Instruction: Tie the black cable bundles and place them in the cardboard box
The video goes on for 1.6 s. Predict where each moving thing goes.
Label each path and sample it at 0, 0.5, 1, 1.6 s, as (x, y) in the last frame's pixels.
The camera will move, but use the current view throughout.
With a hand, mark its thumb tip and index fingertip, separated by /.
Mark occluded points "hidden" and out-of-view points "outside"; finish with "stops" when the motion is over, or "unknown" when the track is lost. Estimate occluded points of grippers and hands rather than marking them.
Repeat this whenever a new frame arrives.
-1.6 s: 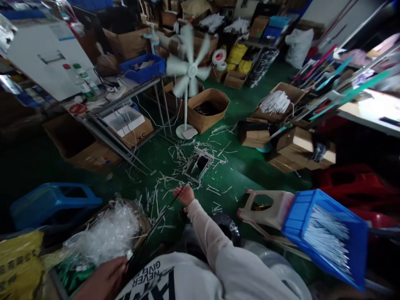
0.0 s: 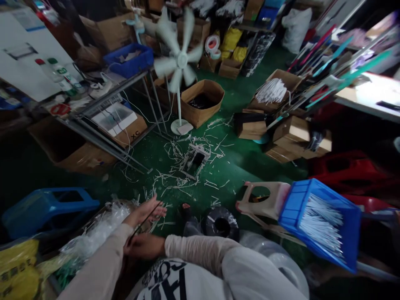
black cable: (144, 221) (170, 205) (148, 220) (162, 210)
right hand: (124, 251)/(123, 255) (190, 169)/(191, 170) (129, 265)/(128, 260) (185, 173)/(185, 173)

